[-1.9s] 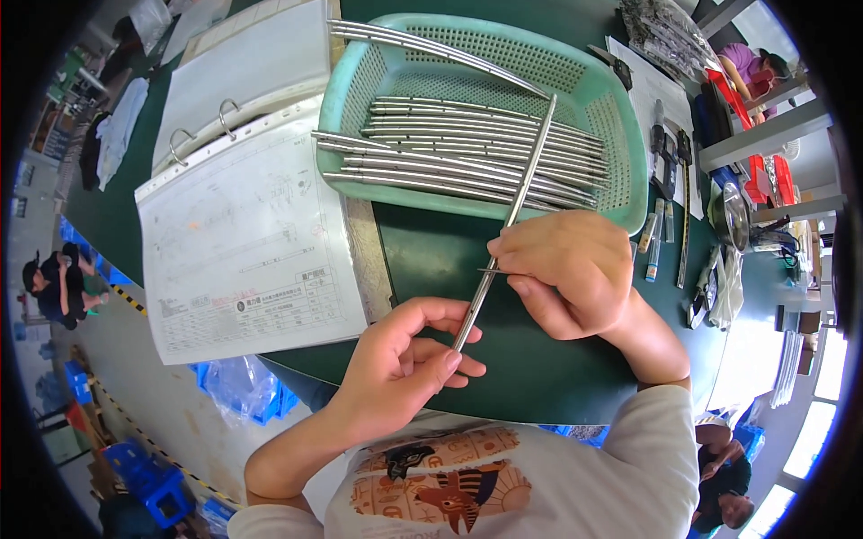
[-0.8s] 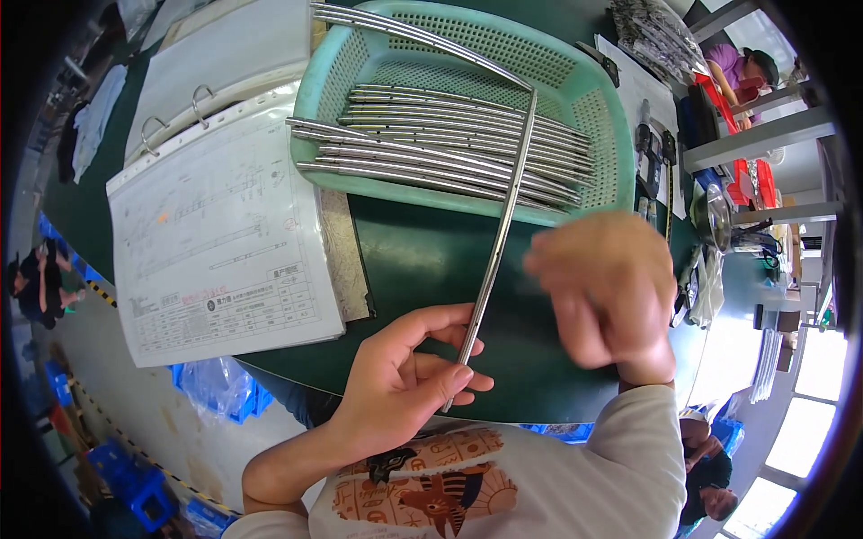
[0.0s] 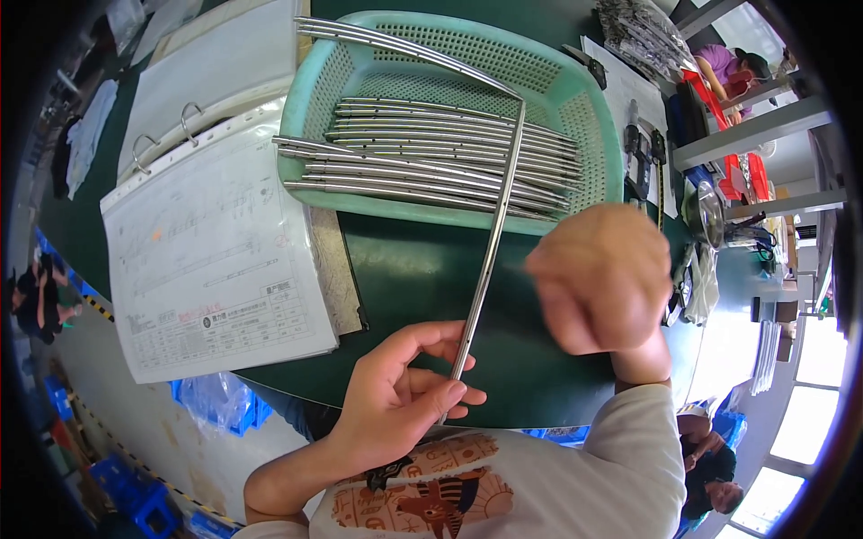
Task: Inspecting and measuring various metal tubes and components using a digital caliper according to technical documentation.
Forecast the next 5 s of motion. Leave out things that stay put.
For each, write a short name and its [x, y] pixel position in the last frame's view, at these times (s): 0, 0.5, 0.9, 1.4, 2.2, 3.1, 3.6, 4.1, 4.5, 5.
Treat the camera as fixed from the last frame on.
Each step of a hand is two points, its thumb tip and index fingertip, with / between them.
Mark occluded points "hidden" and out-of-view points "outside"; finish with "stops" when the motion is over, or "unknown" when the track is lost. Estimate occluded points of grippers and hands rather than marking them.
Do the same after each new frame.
steel tube with drilled holes: [491, 252] [492, 253] [493, 244] [427, 67] [443, 65] [414, 55] stops
steel tube with drilled holes: hidden hidden hidden hidden hidden [442, 129] [456, 224] [467, 228] [468, 223] [476, 231]
thin metal pin gauge: [511, 232] [520, 207] [603, 202] [674, 172] [681, 145] [604, 164] [471, 256] [478, 308] [483, 291] [489, 272]
left hand: [462, 388]/[461, 327] [461, 388]/[461, 330] [443, 379]/[448, 322] [305, 65]/[345, 53] [344, 28]/[366, 25] [375, 140]/[368, 128] [438, 337]/[442, 308] [476, 352]/[461, 312] [488, 350]/[469, 301] [488, 359]/[475, 313]
right hand: [538, 268]/[547, 261] [532, 204]/[539, 196] [615, 202]/[621, 196] [682, 172]/[695, 164] [683, 148]/[700, 146] [593, 149]/[608, 149] [482, 255]/[486, 247] [490, 298]/[492, 289] [500, 327]/[494, 315] [516, 269]/[523, 261]

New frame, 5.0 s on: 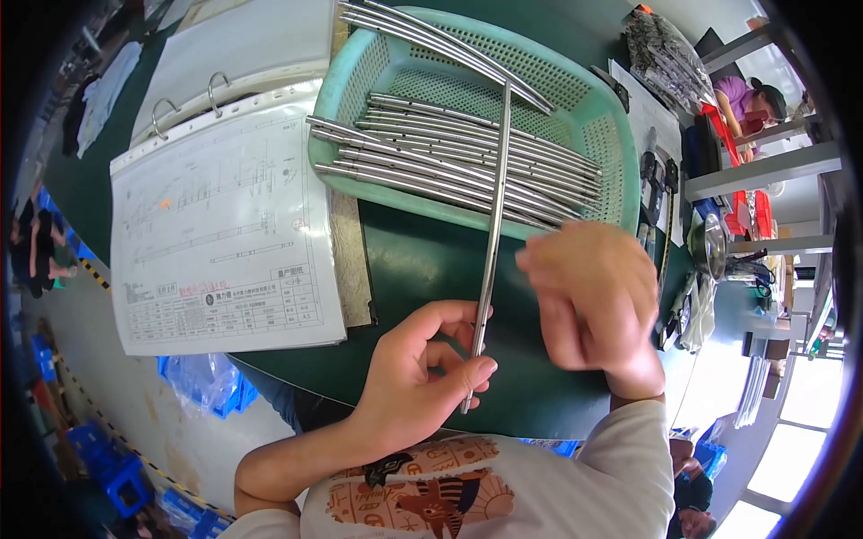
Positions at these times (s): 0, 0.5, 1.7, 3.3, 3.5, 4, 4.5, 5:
steel tube with drilled holes: [494, 237] [497, 243] [494, 244] [480, 58] stops
steel tube with drilled holes: hidden hidden hidden hidden hidden [449, 219] [505, 241] [510, 239]
thin metal pin gauge: [508, 278] [515, 260] [521, 200] [691, 170] [683, 170] [511, 244] [491, 306] hidden
left hand: [494, 365]/[485, 318] [492, 372]/[488, 321] [480, 371]/[478, 327] [408, 111]/[410, 107] [409, 100]/[409, 95] [406, 283]/[405, 260] [470, 338]/[470, 311] [476, 344]/[473, 297]
right hand: [536, 278]/[544, 271] [525, 255]/[534, 251] [531, 203]/[540, 192] [701, 179]/[711, 172] [687, 176]/[699, 169] [526, 243]/[535, 236] [504, 299]/[507, 290] [500, 331]/[506, 323]

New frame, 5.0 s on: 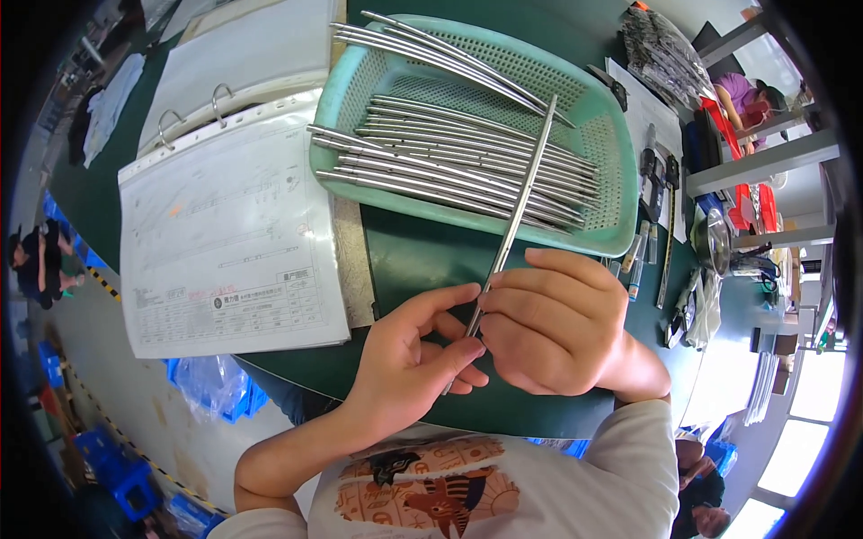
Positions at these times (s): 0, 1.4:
right hand: [499, 330]/[504, 321] [552, 238]/[549, 232]

